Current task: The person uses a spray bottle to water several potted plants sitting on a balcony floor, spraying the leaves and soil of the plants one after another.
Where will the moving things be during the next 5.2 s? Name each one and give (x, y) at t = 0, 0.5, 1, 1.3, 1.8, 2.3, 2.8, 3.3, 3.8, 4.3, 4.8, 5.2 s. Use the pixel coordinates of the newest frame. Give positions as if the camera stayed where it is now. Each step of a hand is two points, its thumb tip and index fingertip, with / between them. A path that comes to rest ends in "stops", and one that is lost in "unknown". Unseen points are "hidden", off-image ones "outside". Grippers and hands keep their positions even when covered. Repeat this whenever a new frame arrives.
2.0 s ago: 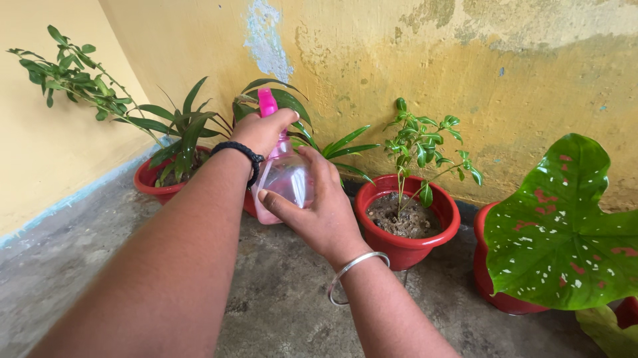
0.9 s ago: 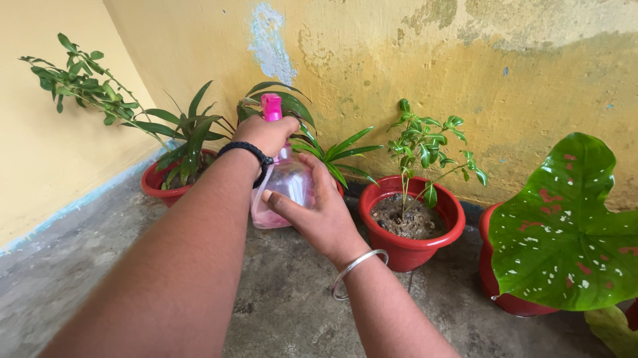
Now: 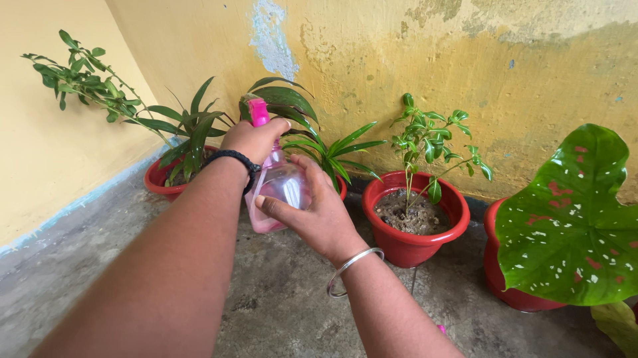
pink translucent spray bottle: (275, 174) (270, 174) (263, 178) (276, 171) (295, 160) (308, 163) (319, 166) (299, 173) (291, 174) (289, 180) (290, 181) (300, 172)
left hand: (285, 123)/(275, 137) (274, 125)/(262, 142) (261, 125)/(249, 142) (284, 114)/(281, 128) (306, 97)/(300, 116) (316, 107)/(308, 127) (330, 111)/(322, 127) (309, 122)/(299, 139) (302, 117)/(294, 128) (297, 129)/(290, 141) (292, 126)/(293, 140) (304, 114)/(296, 127)
right hand: (263, 206)/(296, 157) (258, 210)/(289, 159) (252, 214)/(279, 160) (265, 209)/(297, 152) (276, 197)/(316, 139) (293, 199)/(324, 145) (303, 202)/(334, 147) (286, 203)/(308, 161) (280, 206)/(301, 158) (275, 216)/(300, 167) (286, 213)/(297, 167) (288, 197)/(314, 153)

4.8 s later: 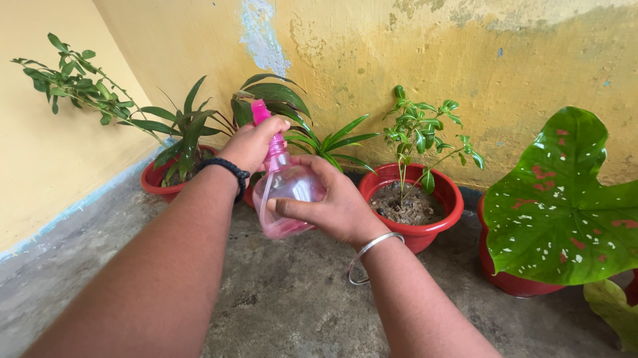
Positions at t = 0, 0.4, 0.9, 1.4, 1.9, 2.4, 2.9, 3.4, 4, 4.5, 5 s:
pink translucent spray bottle: (282, 176) (292, 167) (291, 171) (291, 174) (297, 171) (299, 171) (301, 169) (304, 169) (302, 171) stops
left hand: (283, 121)/(285, 135) (294, 109)/(287, 122) (297, 108)/(290, 127) (300, 114)/(291, 132) (301, 116)/(297, 134) (299, 113)/(286, 133) (301, 111)/(285, 127) (310, 112)/(299, 129) (308, 118)/(298, 136) (303, 121)/(291, 136) (301, 124)/(293, 137)
right hand: (277, 208)/(288, 162) (279, 191)/(305, 148) (278, 192)/(301, 160) (277, 198)/(300, 163) (285, 193)/(311, 157) (286, 194)/(310, 158) (289, 189)/(310, 157) (290, 191)/(313, 157) (291, 193)/(312, 159) (286, 194)/(310, 158) (285, 193)/(305, 161)

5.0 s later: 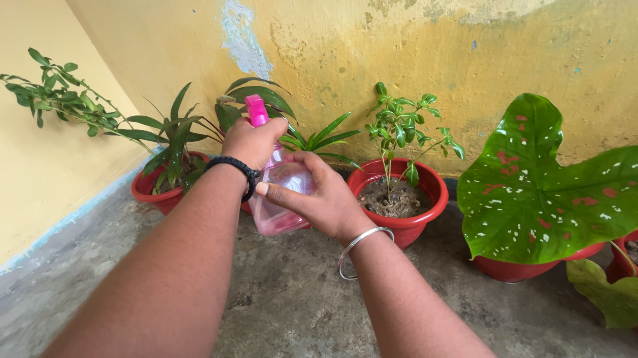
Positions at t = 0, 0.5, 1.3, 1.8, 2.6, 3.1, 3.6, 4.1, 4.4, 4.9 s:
pink translucent spray bottle: (279, 172) (283, 172) (284, 176) (288, 175) (285, 177) (287, 177) (287, 178) (290, 177) (295, 176) (315, 172)
left hand: (280, 126)/(275, 139) (285, 122)/(277, 135) (286, 129)/(269, 140) (290, 127)/(284, 141) (285, 127)/(277, 141) (287, 126)/(279, 139) (288, 126)/(283, 135) (294, 126)/(283, 137) (296, 128)/(285, 138) (324, 122)/(313, 137)
right hand: (264, 193)/(286, 162) (271, 193)/(294, 160) (269, 193)/(292, 165) (275, 196)/(296, 163) (273, 200)/(293, 163) (276, 198)/(296, 162) (276, 196)/(296, 164) (279, 195)/(299, 165) (283, 193)/(302, 168) (305, 186)/(324, 162)

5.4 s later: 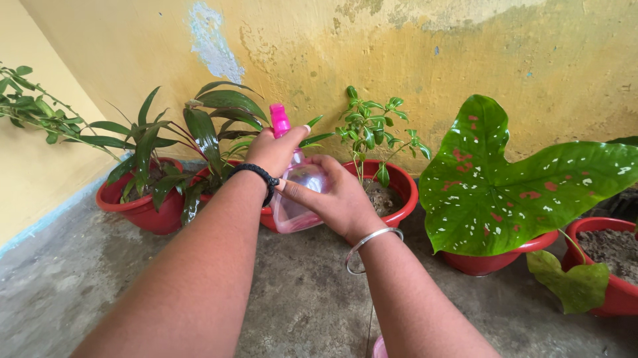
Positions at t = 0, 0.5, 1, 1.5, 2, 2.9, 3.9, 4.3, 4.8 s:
pink translucent spray bottle: (297, 176) (294, 178) (280, 177) (262, 180) (254, 181) (261, 182) stops
left hand: (304, 128)/(295, 141) (299, 130)/(292, 140) (283, 131)/(275, 140) (263, 134)/(258, 146) (254, 136)/(248, 145) (265, 134)/(260, 143) (261, 140)/(256, 157) (256, 141)/(250, 157) (258, 137)/(251, 148)
right hand: (284, 190)/(305, 164) (279, 195)/(301, 165) (262, 196)/(287, 164) (247, 201)/(271, 168) (238, 205)/(264, 169) (244, 199)/(268, 172) (247, 205)/(270, 175) stops

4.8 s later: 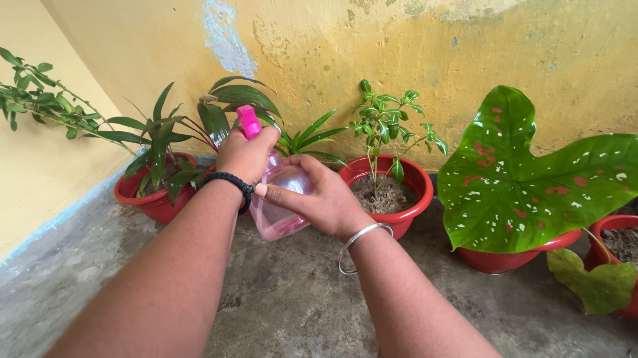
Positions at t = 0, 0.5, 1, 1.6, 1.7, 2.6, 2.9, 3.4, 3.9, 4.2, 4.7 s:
pink translucent spray bottle: (275, 178) (303, 172) (322, 168) (335, 175) (332, 179) (298, 185) (309, 176) (325, 178) (325, 181) (322, 182) (319, 185)
left hand: (273, 130)/(266, 141) (305, 124)/(299, 137) (327, 119)/(317, 128) (338, 129)/(331, 141) (335, 132)/(329, 147) (297, 139)/(289, 157) (315, 127)/(310, 141) (329, 130)/(320, 143) (325, 132)/(318, 146) (320, 134)/(313, 153) (319, 137)/(314, 155)
right hand: (265, 195)/(285, 166) (290, 189)/(312, 159) (311, 182)/(332, 154) (327, 192)/(349, 163) (325, 195)/(347, 166) (292, 201)/(313, 171) (299, 190)/(323, 164) (316, 192)/(334, 170) (312, 198)/(338, 167) (310, 199)/(334, 168) (309, 201)/(332, 171)

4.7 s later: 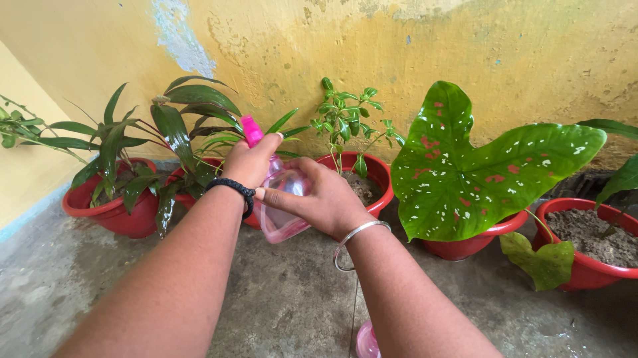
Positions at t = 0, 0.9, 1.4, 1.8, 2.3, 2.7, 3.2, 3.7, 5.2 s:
pink translucent spray bottle: (278, 184) (277, 187) (275, 194) (276, 194) (276, 195) (275, 196) (286, 189) (290, 191) (287, 184)
left hand: (276, 136)/(273, 154) (273, 140)/(270, 159) (270, 149)/(267, 170) (272, 149)/(272, 164) (273, 151)/(272, 163) (271, 152)/(265, 165) (281, 145)/(275, 161) (283, 143)/(283, 157) (283, 139)/(272, 155)
right hand: (264, 200)/(290, 169) (263, 203)/(285, 172) (263, 208)/(285, 186) (264, 205)/(283, 185) (264, 205)/(283, 188) (264, 205)/(282, 188) (273, 196)/(296, 180) (277, 199)/(301, 173) (276, 189)/(297, 175)

